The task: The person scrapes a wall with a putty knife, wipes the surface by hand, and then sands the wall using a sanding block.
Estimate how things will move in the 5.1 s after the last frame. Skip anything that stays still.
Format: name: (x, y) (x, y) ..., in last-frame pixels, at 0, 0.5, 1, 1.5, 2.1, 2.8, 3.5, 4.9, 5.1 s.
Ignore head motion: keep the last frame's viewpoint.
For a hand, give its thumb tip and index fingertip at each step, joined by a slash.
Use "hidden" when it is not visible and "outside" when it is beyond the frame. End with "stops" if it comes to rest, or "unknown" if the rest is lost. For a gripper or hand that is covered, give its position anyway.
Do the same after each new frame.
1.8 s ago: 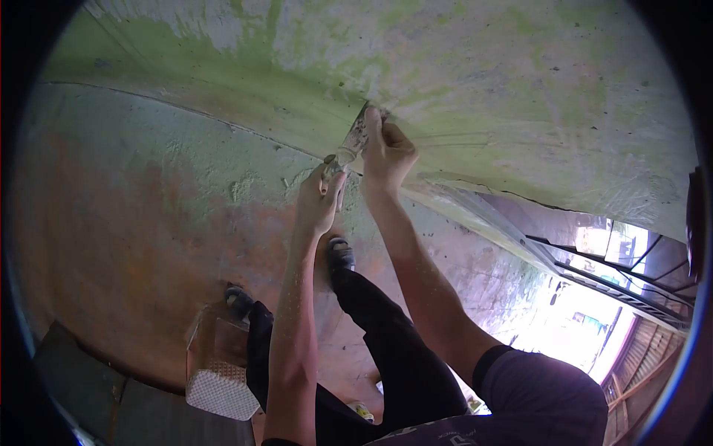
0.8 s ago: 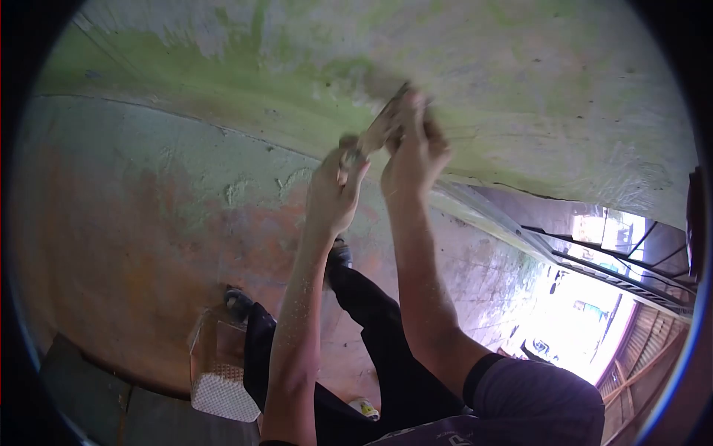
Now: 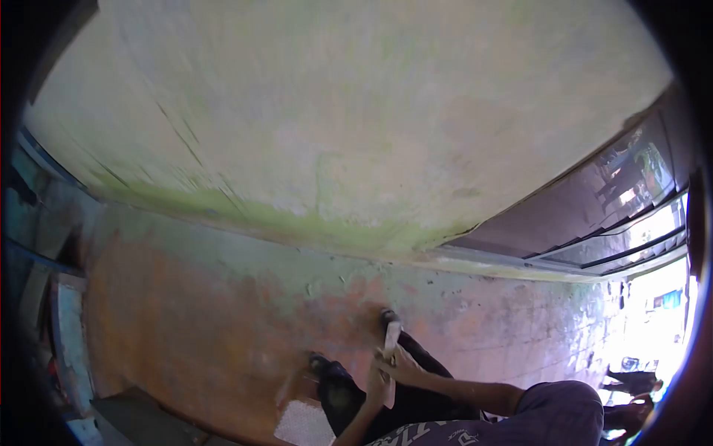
metal putty knife: (390, 348) (516, 231) (492, 171) (427, 178) (399, 289) (449, 360) (381, 290) (367, 236) (372, 235)
reddish sanding block: (344, 329) (327, 407) (349, 415) outside (259, 439) (348, 391) hidden (373, 261) (378, 256)
left hand: (392, 363)/(386, 356) (329, 403)/(315, 393) (347, 411)/(346, 403) outside (261, 442)/(253, 433) (346, 392)/(345, 382) (380, 319)/(378, 311) (372, 256)/(369, 247) (373, 257)/(369, 249)
right hand: (377, 364)/(386, 356) (511, 265)/(524, 235) (489, 196)/(490, 160) (434, 211)/(432, 176) (395, 298)/(396, 288) (447, 369)/(443, 370) (396, 274)/(391, 288) (372, 226)/(370, 227) (380, 223)/(379, 224)

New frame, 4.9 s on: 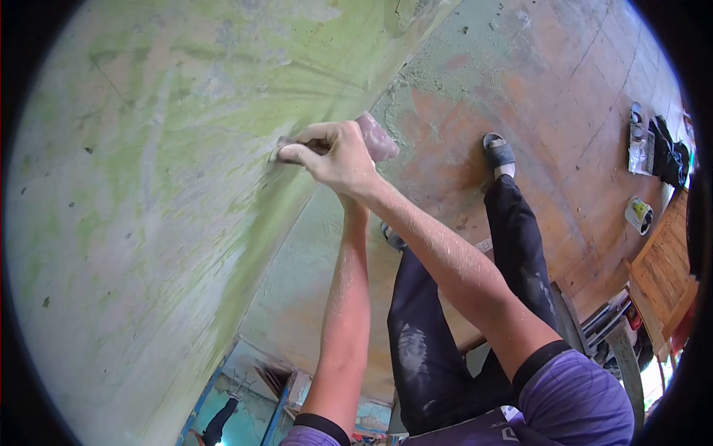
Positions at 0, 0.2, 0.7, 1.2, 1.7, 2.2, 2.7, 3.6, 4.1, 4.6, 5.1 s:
metal putty knife: (312, 147) (309, 145) (328, 126) (297, 139) (320, 115) (341, 111) (335, 101) (328, 62) (367, 53) (364, 30) outside
reddish sanding block: (377, 138) (372, 125) (386, 127) (378, 126) (384, 113) (395, 121) (393, 109) (408, 85) (419, 99) hidden hidden
left hand: (366, 137)/(347, 131) (368, 139)/(349, 133) (375, 136)/(357, 131) (371, 158)/(355, 153) (372, 130)/(355, 127) (380, 122)/(364, 120) (379, 118)/(362, 117) (380, 101)/(365, 102) (389, 88)/(376, 93) (419, 54)/(400, 62) outside
right hand: (280, 156)/(286, 151) (268, 151)/(275, 146) (296, 126)/(305, 129) (265, 125)/(277, 127) (283, 110)/(290, 116) (315, 107)/(322, 117) (306, 94)/(318, 103) (306, 42)/(321, 55) (340, 29)/(346, 50) outside/(365, 16) unknown

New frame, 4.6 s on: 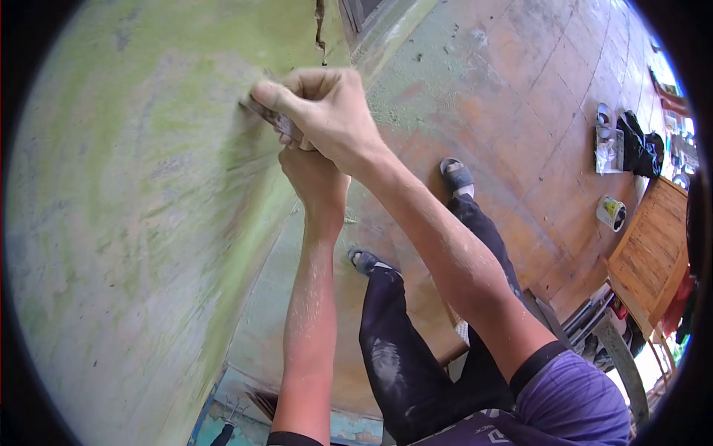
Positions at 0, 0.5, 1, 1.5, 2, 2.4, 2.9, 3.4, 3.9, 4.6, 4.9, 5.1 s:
metal putty knife: (284, 125) (199, 74) (82, 244) hidden hidden hidden hidden outside hidden hidden outside outside
left hand: (341, 128)/(325, 138) (323, 98)/(295, 104) (273, 210)/(243, 221) unknown
right hand: (259, 99)/(278, 121) (128, 27)/(176, 82) unknown

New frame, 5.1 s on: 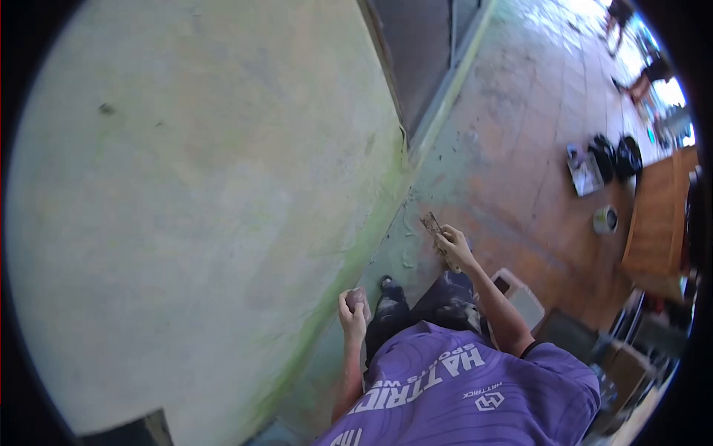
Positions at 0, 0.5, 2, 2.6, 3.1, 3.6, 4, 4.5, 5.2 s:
metal putty knife: (439, 237) (391, 238) (371, 233) (374, 233) (367, 240) (382, 220) (385, 209) stops
reddish sanding block: (356, 301) (365, 338) (376, 329) (375, 325) (380, 309) (388, 271) (393, 241) stops
left hand: (359, 300)/(351, 291) (355, 323)/(364, 327) (372, 317)/(377, 318) (371, 314)/(376, 315) (378, 301)/(378, 296) (399, 232)/(397, 224) (399, 220)/(399, 218) stops
right hand: (437, 232)/(436, 238) (388, 230)/(392, 245) (363, 231)/(372, 236) (363, 234)/(372, 238) (360, 238)/(369, 241) (377, 216)/(377, 218) (377, 204)/(379, 208) (377, 199)/(378, 204) (381, 197)/(381, 203)

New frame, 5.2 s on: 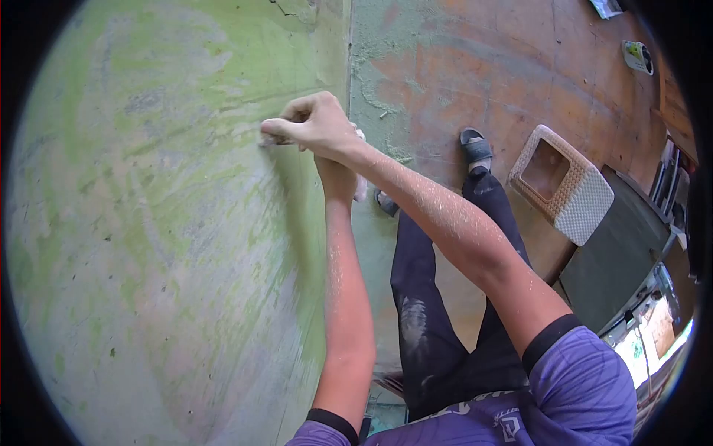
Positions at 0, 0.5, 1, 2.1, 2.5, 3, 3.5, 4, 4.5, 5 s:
metal putty knife: (299, 125) (284, 114) (278, 108) (607, 330) (526, 424) (495, 444) (377, 400) (281, 311) (278, 275) (292, 292)
reddish sanding block: (360, 186) (368, 194) (354, 196) (451, 423) (422, 418) (402, 425) (380, 429) (371, 419) (358, 414) (378, 397)
left hand: (350, 134)/(341, 120) (358, 122)/(347, 112) (350, 128)/(332, 110) (436, 426)/(434, 413) (411, 426)/(397, 415) (393, 428)/(389, 424) (368, 435)/(362, 422) (362, 425)/(359, 414) (349, 420)/(347, 409) (367, 403)/(368, 392)
right hand: (261, 127)/(276, 133) (245, 122)/(267, 120) (240, 115)/(263, 115) (595, 352)/(601, 326) (514, 434)/(522, 417) outside/(479, 441) (370, 415)/(340, 382) (280, 323)/(255, 273) (286, 301)/(259, 240) (296, 309)/(269, 254)

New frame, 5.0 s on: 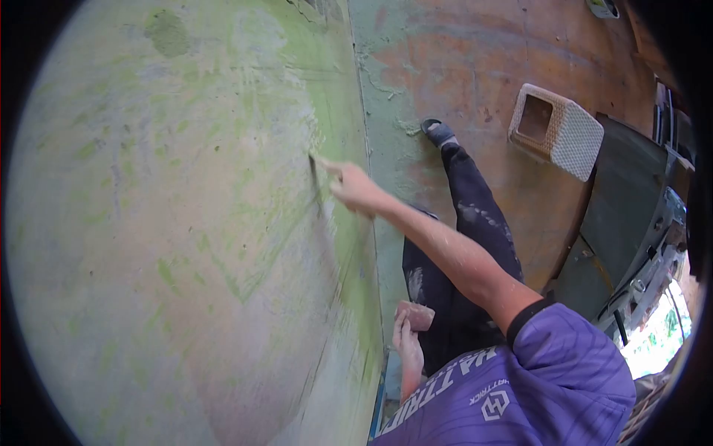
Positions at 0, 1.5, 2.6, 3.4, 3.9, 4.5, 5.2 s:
metal putty knife: (335, 177) (330, 147) (324, 160) (319, 94) (319, 139) (314, 74) (316, 99)
reddish sanding block: (416, 316) (417, 301) (421, 295) (417, 291) (421, 286) stops
left hand: (406, 322)/(405, 312) (410, 307)/(409, 298) (413, 301)/(412, 291) (409, 298)/(408, 289) (413, 292)/(413, 283) stops
right hand: (338, 187)/(318, 154) (339, 155)/(311, 123) (331, 167)/(302, 134) (325, 114)/(301, 78) (323, 128)/(295, 95) (325, 86)/(292, 58) (324, 106)/(285, 73)

